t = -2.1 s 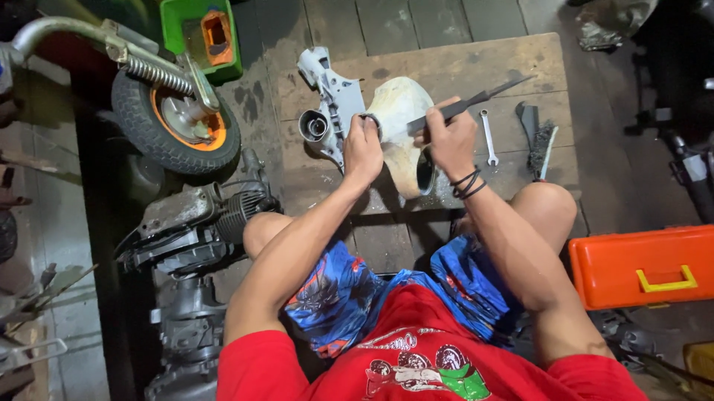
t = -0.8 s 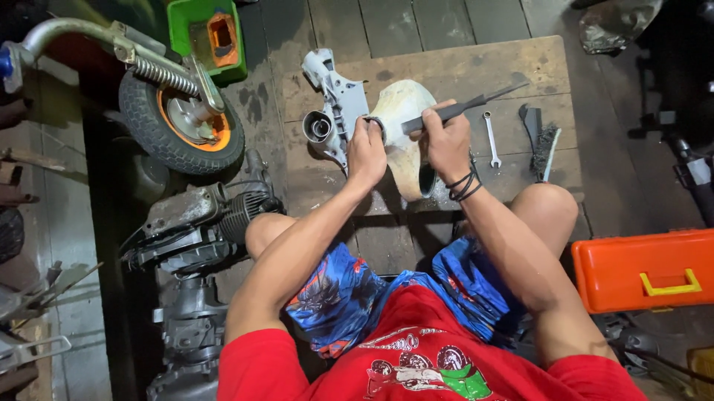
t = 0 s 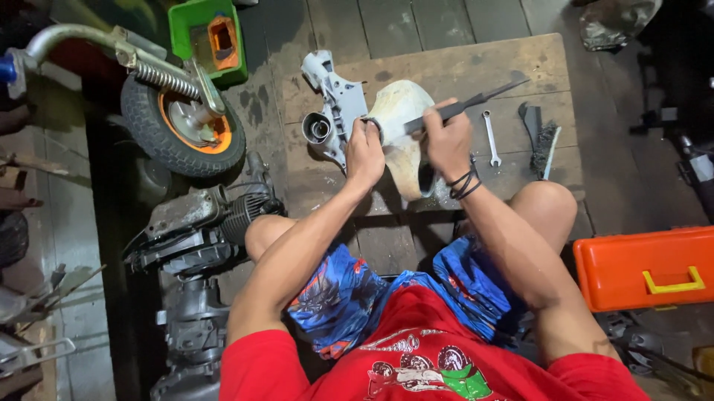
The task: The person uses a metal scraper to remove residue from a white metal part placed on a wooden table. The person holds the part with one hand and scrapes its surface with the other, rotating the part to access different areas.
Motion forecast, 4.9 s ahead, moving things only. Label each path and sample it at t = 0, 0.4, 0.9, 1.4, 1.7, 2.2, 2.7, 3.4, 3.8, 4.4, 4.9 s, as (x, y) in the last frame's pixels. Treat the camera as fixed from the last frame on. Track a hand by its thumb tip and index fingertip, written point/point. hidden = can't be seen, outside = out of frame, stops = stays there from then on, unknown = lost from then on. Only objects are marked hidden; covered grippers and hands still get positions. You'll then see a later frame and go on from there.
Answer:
dark metal scraper: (466, 104) (461, 107) (464, 108) (471, 103) (469, 103) (465, 104) (458, 109) (466, 98) (455, 107) (449, 111) (447, 113)
right hand: (428, 111)/(427, 114) (427, 114)/(426, 119) (428, 111)/(425, 118) (437, 106)/(434, 111) (437, 107)/(432, 111) (429, 108)/(424, 112) (421, 114)/(416, 118) (428, 104)/(425, 111) (421, 110)/(416, 116) (415, 113)/(409, 119) (414, 114)/(408, 124)

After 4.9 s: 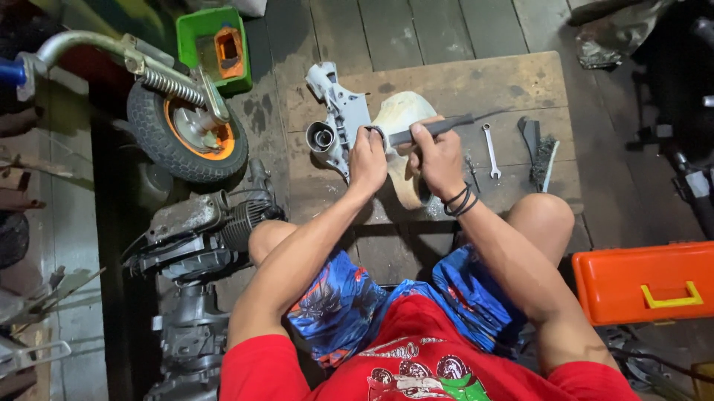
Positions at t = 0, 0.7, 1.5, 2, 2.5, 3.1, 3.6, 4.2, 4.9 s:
dark metal scraper: (450, 124) (463, 111) (457, 108) (457, 110) (472, 101) (477, 95) (471, 95) (471, 95) (462, 99)
right hand: (417, 124)/(410, 134) (427, 115)/(423, 119) (419, 117)/(415, 123) (421, 116)/(417, 120) (437, 108)/(433, 112) (441, 104)/(436, 108) (438, 106)/(433, 114) (437, 103)/(432, 110) (424, 110)/(418, 123)

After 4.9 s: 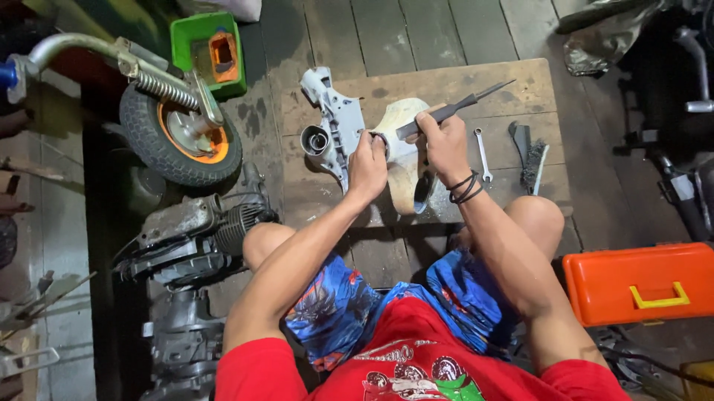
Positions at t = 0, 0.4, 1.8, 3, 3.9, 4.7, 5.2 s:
dark metal scraper: (456, 107) (463, 102) (467, 97) (464, 94) (451, 99) (468, 93) (481, 109)
right hand: (419, 118)/(414, 130) (430, 112)/(423, 121) (432, 103)/(425, 117) (428, 105)/(421, 117) (414, 111)/(411, 122) (433, 103)/(427, 111) (448, 116)/(441, 120)

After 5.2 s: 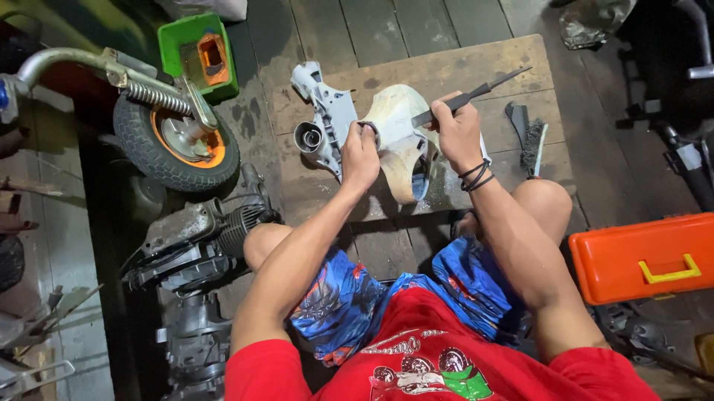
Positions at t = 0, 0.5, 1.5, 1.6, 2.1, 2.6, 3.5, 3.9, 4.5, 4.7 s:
dark metal scraper: (471, 95) (462, 95) (464, 90) (460, 93) (465, 92) (465, 92) (450, 101) (464, 89) (455, 91) (459, 88)
right hand: (437, 105)/(431, 110) (426, 106)/(420, 112) (432, 100)/(426, 105) (429, 103)/(423, 108) (433, 103)/(427, 111) (433, 101)/(425, 109) (419, 109)/(416, 117) (432, 99)/(427, 108) (421, 104)/(418, 108) (427, 98)/(422, 104)

